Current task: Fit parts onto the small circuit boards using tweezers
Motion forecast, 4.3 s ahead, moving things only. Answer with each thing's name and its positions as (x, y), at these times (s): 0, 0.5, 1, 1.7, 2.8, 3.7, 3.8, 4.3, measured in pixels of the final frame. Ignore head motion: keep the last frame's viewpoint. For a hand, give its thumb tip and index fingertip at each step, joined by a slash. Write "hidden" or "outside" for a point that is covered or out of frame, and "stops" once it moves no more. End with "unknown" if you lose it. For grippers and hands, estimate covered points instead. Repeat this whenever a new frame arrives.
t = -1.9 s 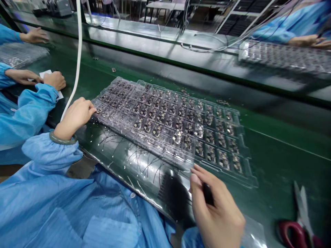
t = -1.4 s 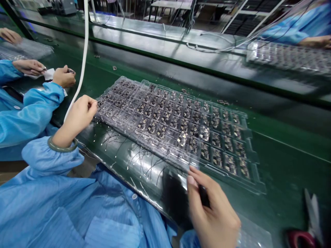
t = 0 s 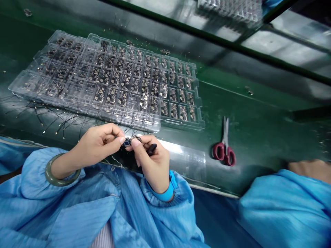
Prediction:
black tweezers: (151, 149) (160, 153) (160, 153) (179, 158) (177, 154) (177, 154) (177, 154) (179, 160)
small circuit board with wire: (130, 141) (138, 141) (138, 143) (143, 146) (147, 173) (146, 172) stops
left hand: (124, 139)/(121, 143) (127, 140)/(128, 139) (127, 141)/(128, 143) (130, 143)/(129, 146) (141, 165)/(139, 170) (141, 165)/(139, 170) (141, 165)/(139, 170) (141, 163)/(140, 168)
right hand: (134, 139)/(133, 142) (143, 140)/(140, 144) (144, 141)/(140, 145) (171, 149)/(158, 151) (162, 146)/(163, 149) (161, 146)/(163, 149) (161, 146)/(162, 148) (165, 153)/(165, 154)

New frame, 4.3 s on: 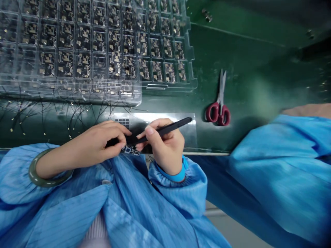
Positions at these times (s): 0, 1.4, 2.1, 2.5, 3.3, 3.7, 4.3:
black tweezers: (163, 131) (162, 164) (145, 145) (131, 143) (57, 91) (27, 70) (38, 85)
small circuit board with wire: (130, 149) (128, 147) (122, 139) (106, 136) hidden hidden hidden
left hand: (123, 143)/(124, 148) (123, 141)/(124, 146) (116, 131)/(114, 138) (97, 130)/(103, 130) (19, 130)/(24, 107) outside outside
right hand: (146, 127)/(148, 128) (134, 148)/(132, 148) (126, 135)/(126, 141) (112, 132)/(109, 140) unknown

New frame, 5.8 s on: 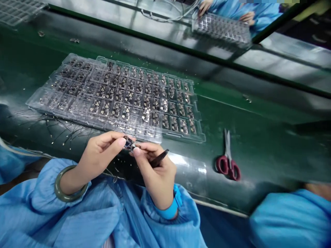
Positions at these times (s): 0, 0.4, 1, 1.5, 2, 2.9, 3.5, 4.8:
black tweezers: (158, 158) (161, 163) (162, 168) (204, 175) (176, 165) (174, 165) (186, 173) (179, 175)
small circuit board with wire: (130, 144) (134, 150) (134, 151) (137, 172) (140, 181) (140, 180) (145, 172) (144, 169)
left hand: (124, 139)/(131, 139) (129, 140)/(131, 141) (129, 141)/(128, 143) (135, 159)/(134, 164) (142, 170)/(140, 174) (143, 170)/(141, 174) (146, 162)/(144, 164) (147, 159)/(144, 163)
right hand: (135, 148)/(135, 146) (138, 154)/(138, 152) (140, 156)/(139, 156) (210, 169)/(191, 166) (158, 156)/(160, 159) (156, 157)/(159, 161) (175, 162)/(171, 166) (161, 162)/(164, 165)

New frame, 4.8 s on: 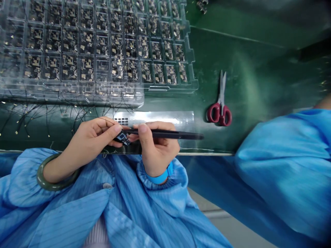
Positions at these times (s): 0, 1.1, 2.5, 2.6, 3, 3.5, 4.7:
black tweezers: (163, 134) (143, 140) hidden outside (32, 10) outside (137, 133)
small circuit board with wire: (124, 138) (113, 138) hidden hidden hidden hidden hidden
left hand: (125, 126)/(124, 130) (110, 129)/(109, 128) (26, 99)/(9, 70) (28, 100)/(12, 73) (1, 97)/outside outside outside
right hand: (140, 125)/(145, 128) (120, 139)/(122, 143) unknown

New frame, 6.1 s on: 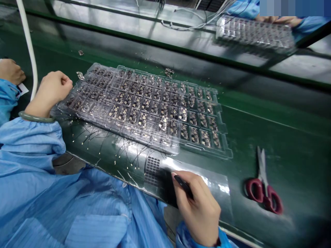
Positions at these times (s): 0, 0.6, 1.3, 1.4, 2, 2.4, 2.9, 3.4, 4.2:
black tweezers: (183, 185) (164, 165) (176, 177) (175, 177) (184, 185) (183, 188) (214, 193) (192, 185) (193, 187)
small circuit board with wire: (80, 76) (144, 160) (149, 163) (150, 165) (154, 170) (153, 171) (152, 189) (150, 196) (150, 195)
left hand: (71, 85)/(70, 86) (128, 139)/(125, 145) (139, 160)/(145, 157) (143, 161)/(146, 156) (146, 163)/(147, 163) (146, 163)/(145, 167) (147, 177)/(144, 182) (148, 185)/(145, 190) (147, 184)/(145, 190)
right hand: (176, 179)/(172, 175) (158, 156)/(140, 154) (155, 167)/(153, 164) (155, 167)/(153, 165) (157, 171)/(158, 168) (157, 173)/(156, 171) (198, 180)/(192, 178) (169, 173)/(171, 175) (169, 173)/(172, 176)

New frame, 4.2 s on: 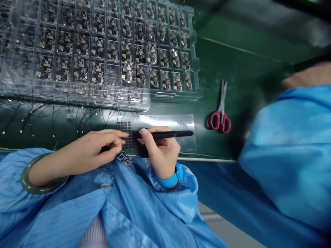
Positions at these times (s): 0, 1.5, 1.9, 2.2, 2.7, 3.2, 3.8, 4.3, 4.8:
black tweezers: (165, 135) (157, 137) (160, 149) (184, 141) (144, 154) (126, 173) (112, 180) (105, 172) hidden
small circuit board with wire: (124, 158) (122, 148) (122, 147) (126, 147) (120, 144) (113, 142) (93, 139) (87, 143) hidden
left hand: (119, 149)/(120, 154) (119, 140)/(122, 143) (119, 140)/(121, 143) (118, 139)/(118, 144) (114, 136)/(113, 132) (104, 139)/(110, 137) (89, 140)/(94, 133) (81, 143)/(84, 144) (53, 108)/(23, 79)
right hand: (142, 130)/(145, 132) (133, 132)/(137, 134) (129, 141)/(134, 141) (165, 134)/(153, 135) (125, 144)/(126, 149) (114, 148)/(111, 145) (106, 151)/(89, 144) (94, 153)/(79, 148) unknown

